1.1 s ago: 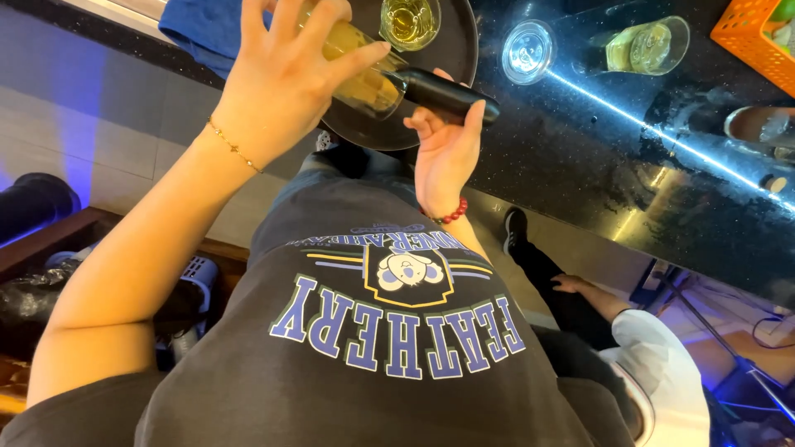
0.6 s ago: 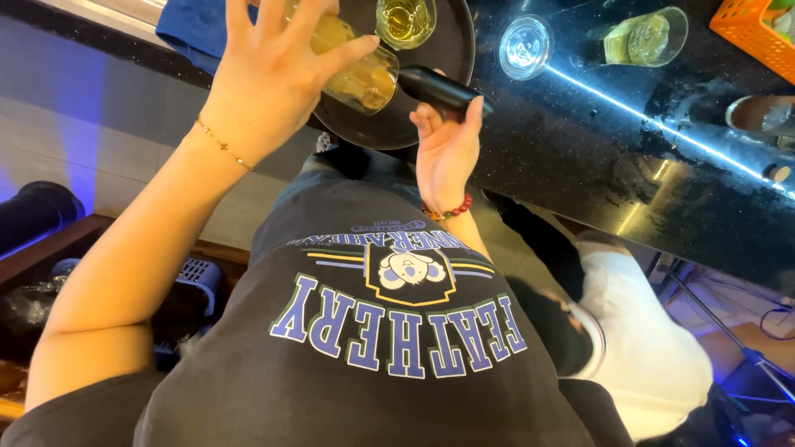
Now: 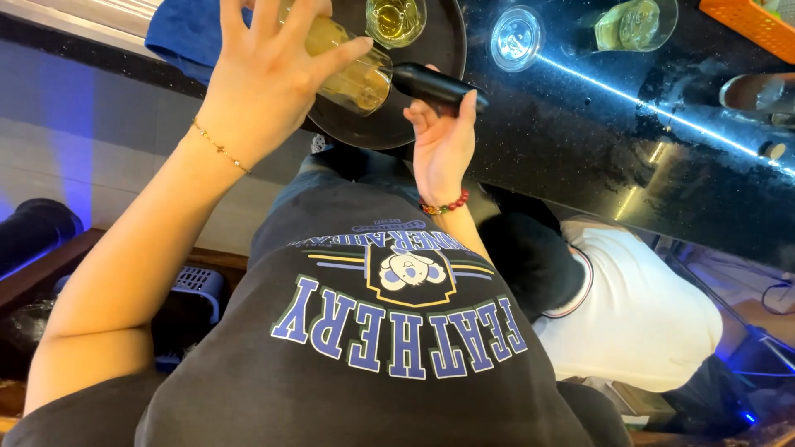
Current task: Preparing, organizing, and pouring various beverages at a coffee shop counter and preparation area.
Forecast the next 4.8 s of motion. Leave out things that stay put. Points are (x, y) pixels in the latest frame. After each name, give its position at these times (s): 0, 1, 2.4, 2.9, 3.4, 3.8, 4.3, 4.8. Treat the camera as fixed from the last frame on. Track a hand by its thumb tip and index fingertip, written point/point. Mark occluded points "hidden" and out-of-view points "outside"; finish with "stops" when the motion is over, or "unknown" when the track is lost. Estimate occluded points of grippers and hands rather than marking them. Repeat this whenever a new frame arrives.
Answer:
tall clear mixing glass: (348, 68) (342, 71) (273, 51) (295, 59) (551, 153) (727, 179) (772, 174) (792, 106)
black handheld milk frother: (437, 88) (458, 129) (246, 77) (262, 124) (529, 210) (789, 204) outside outside
left hand: (298, 68)/(345, 49) (294, 60)/(343, 46) (304, 86)/(270, 23) (329, 104)/(275, 37) (474, 166)/(514, 100) (617, 190)/(688, 131) (551, 177)/(597, 105) (550, 153)/(584, 75)
right hand: (478, 98)/(438, 74) (497, 141)/(465, 121) (242, 119)/(273, 34) (292, 221)/(332, 109) (473, 181)/(551, 133) (616, 179)/(687, 164) (725, 164)/(756, 184) (764, 99)/(793, 128)

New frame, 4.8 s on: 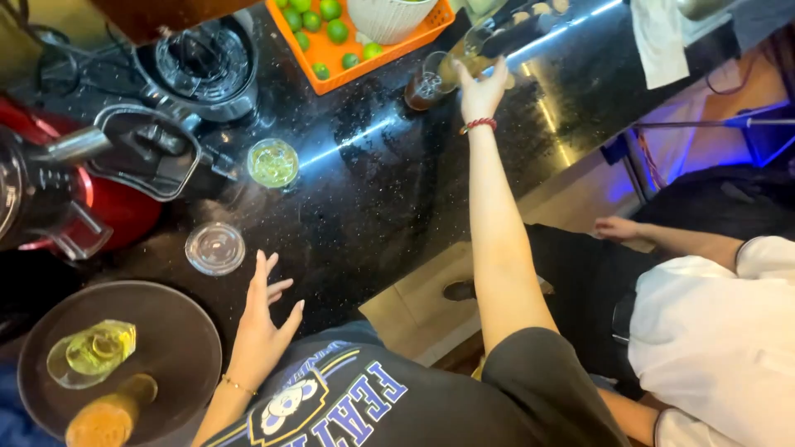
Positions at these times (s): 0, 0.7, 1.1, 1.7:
tall clear mixing glass: (466, 60) (475, 118) stops
left hand: (301, 306)/(254, 251) (255, 375)/(257, 365) outside (285, 347)/(283, 340)
right hand: (457, 61)/(501, 53) (310, 263)/(316, 238) (239, 307)/(227, 287) (606, 66)/(609, 68)

